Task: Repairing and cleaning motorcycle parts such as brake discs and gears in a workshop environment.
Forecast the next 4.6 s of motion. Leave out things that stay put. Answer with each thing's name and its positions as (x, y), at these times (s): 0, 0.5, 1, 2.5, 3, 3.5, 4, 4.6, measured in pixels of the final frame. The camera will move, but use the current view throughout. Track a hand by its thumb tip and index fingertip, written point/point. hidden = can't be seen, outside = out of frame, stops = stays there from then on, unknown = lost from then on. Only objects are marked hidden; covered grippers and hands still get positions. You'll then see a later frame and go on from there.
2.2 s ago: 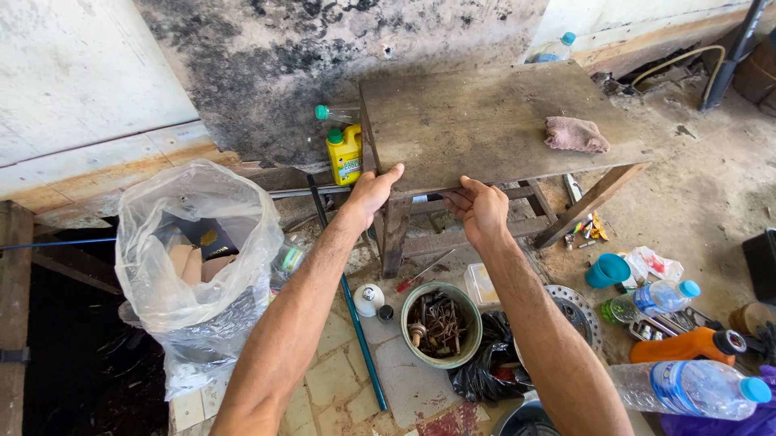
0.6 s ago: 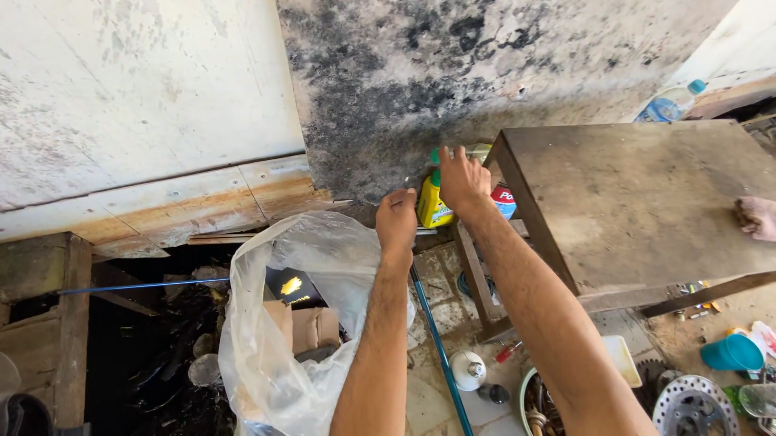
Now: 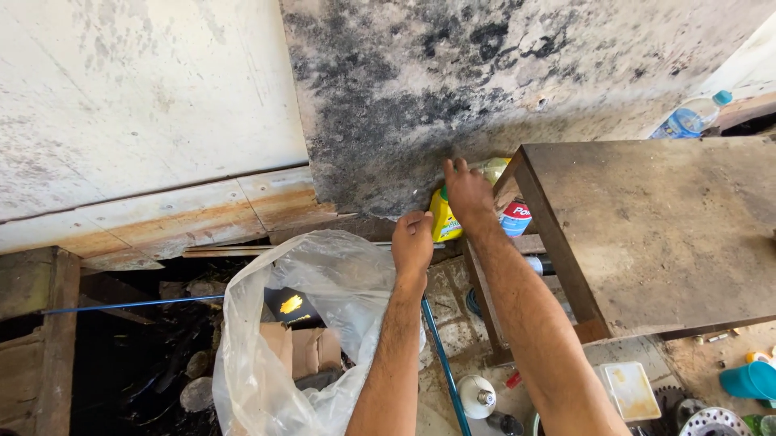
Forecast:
clear bottle with green cap and yellow label: (492, 170) (485, 181) (476, 172) (628, 316) outside outside outside outside
left hand: (428, 215)/(423, 215) (427, 227)/(424, 225) (423, 231)/(420, 228) (642, 378)/(604, 314) outside outside outside outside
right hand: (458, 186)/(452, 159) (449, 199)/(442, 169) (438, 190)/(429, 149) (732, 285)/(760, 213) outside outside outside outside

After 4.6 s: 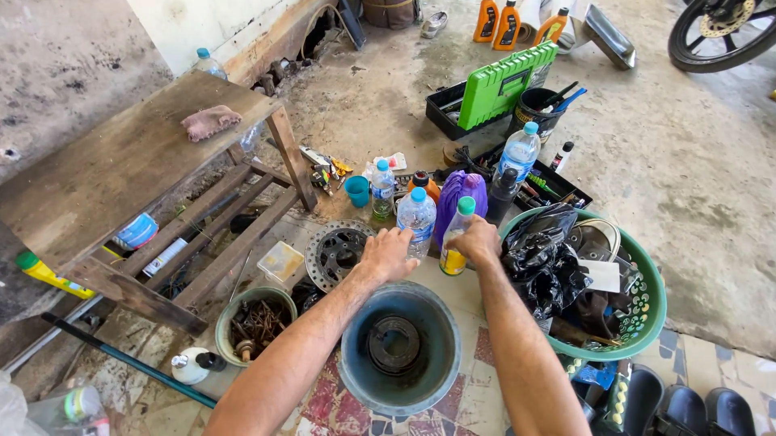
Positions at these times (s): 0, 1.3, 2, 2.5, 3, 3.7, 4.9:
clear bottle with green cap and yellow label: (457, 239) (449, 254) stops
left hand: (417, 265)/(408, 238) (385, 265)/(378, 240) (320, 225)/(307, 201) (171, 186)/(154, 178) outside outside (6, 292)/outside
right hand: (447, 249)/(464, 225) (438, 239)/(459, 208) (386, 199)/(388, 152) (284, 221)/(266, 171) (52, 261)/(24, 215) outside (26, 251)/(26, 241)

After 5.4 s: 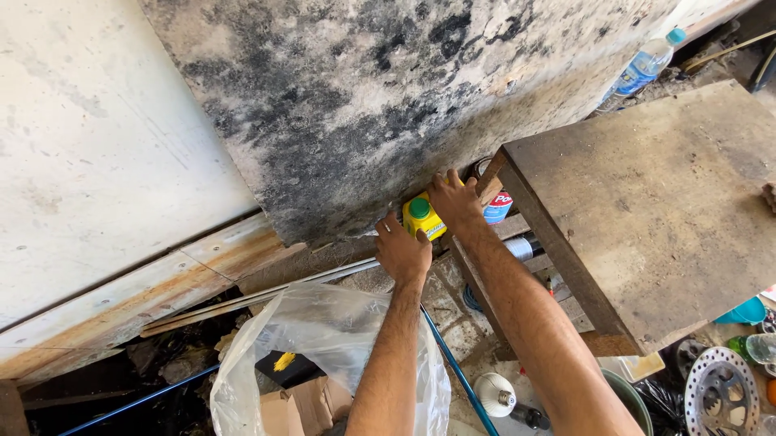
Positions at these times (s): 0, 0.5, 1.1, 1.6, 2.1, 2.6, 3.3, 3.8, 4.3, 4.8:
yellow jug with green cap: (424, 218) (424, 215) (441, 230) (489, 291) (567, 377) outside outside outside outside outside
left hand: (421, 232)/(391, 214) (427, 232)/(392, 207) (435, 231)/(397, 204) (447, 247)/(445, 234) (520, 358)/(516, 324) outside/(634, 417) outside outside outside outside
right hand: (440, 203)/(435, 186) (445, 201)/(434, 184) (466, 223)/(465, 213) (505, 281)/(515, 270) (610, 390)/(623, 360) outside outside outside outside outside

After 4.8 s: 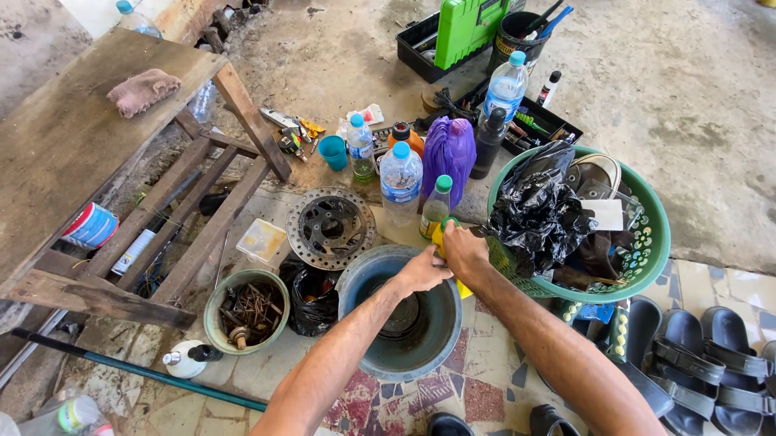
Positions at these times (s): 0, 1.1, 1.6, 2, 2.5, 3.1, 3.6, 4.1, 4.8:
wooden bench table: (91, 145) (91, 145) (91, 145) (91, 145) (91, 145) (69, 149) (62, 145) (58, 152) (42, 149)
yellow jug with green cap: (453, 260) (467, 257) (469, 245) stops
left hand: (451, 272)/(436, 246) (408, 268)/(402, 249) (320, 253)/(317, 236) (135, 217)/(114, 193) outside outside outside outside (100, 234)/(102, 241)
right hand: (454, 246)/(455, 234) (424, 256)/(422, 248) (345, 263)/(348, 243) (194, 256)/(204, 216) (52, 226)/(118, 193) (10, 249)/(29, 241) (23, 242)/(36, 240) (35, 240)/(49, 238) (114, 257)/(127, 242)

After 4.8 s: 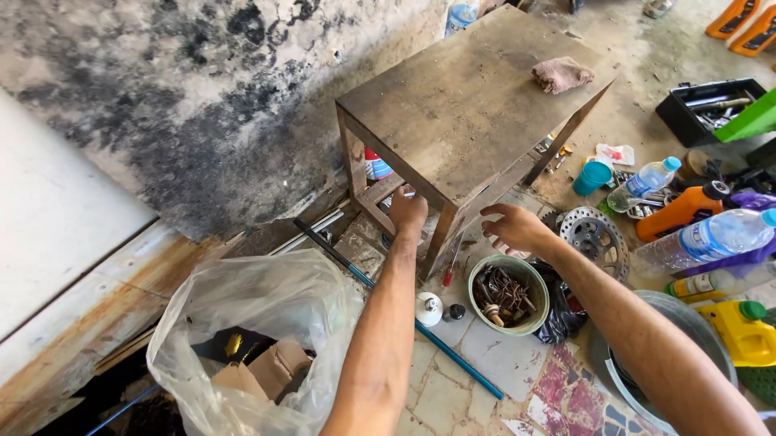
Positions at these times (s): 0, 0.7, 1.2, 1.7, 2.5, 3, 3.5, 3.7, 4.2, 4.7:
wooden bench table: (479, 103) (479, 103) (479, 103) (479, 103) (479, 103) (479, 103) (479, 115) (487, 114) (485, 126) (484, 131)
left hand: (422, 184)/(411, 189) (395, 215)/(390, 193) (390, 225)/(381, 210) (395, 219)/(369, 201) (395, 220)/(372, 197) (398, 221)/(368, 198) (396, 223)/(389, 227) (398, 226)/(395, 229) (402, 238)/(400, 241) (404, 242)/(401, 246)
right hand: (484, 223)/(480, 212) (439, 220)/(446, 215) (402, 214)/(414, 188) (392, 209)/(410, 181) (392, 206)/(409, 174) (419, 207)/(430, 179) (432, 209)/(437, 184) (436, 210)/(439, 187) (441, 216)/(441, 197) (408, 216)/(407, 203)

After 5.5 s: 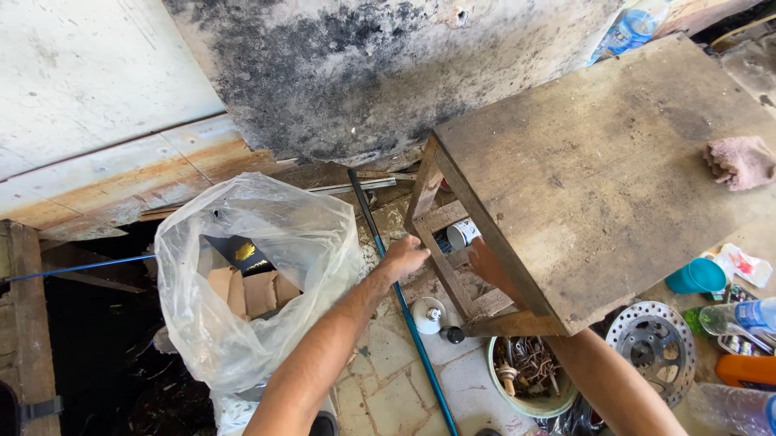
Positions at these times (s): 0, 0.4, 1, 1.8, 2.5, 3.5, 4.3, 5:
red and blue tin can: hidden hidden hidden hidden hidden (440, 187) (414, 185) (397, 183)
left hand: (427, 254)/(417, 243) (423, 241)/(416, 236) (480, 318)/(477, 306) (484, 348)/(482, 337) (380, 251)/(382, 249) (408, 205)/(407, 206) (411, 219)/(402, 170) (409, 225)/(399, 163)
right hand: (483, 262)/(486, 255) (548, 310)/(550, 303) (558, 369)/(552, 353) (480, 410)/(483, 390) (425, 259)/(444, 241) (442, 222)/(439, 214) (451, 215)/(451, 218) (450, 201)/(442, 206)

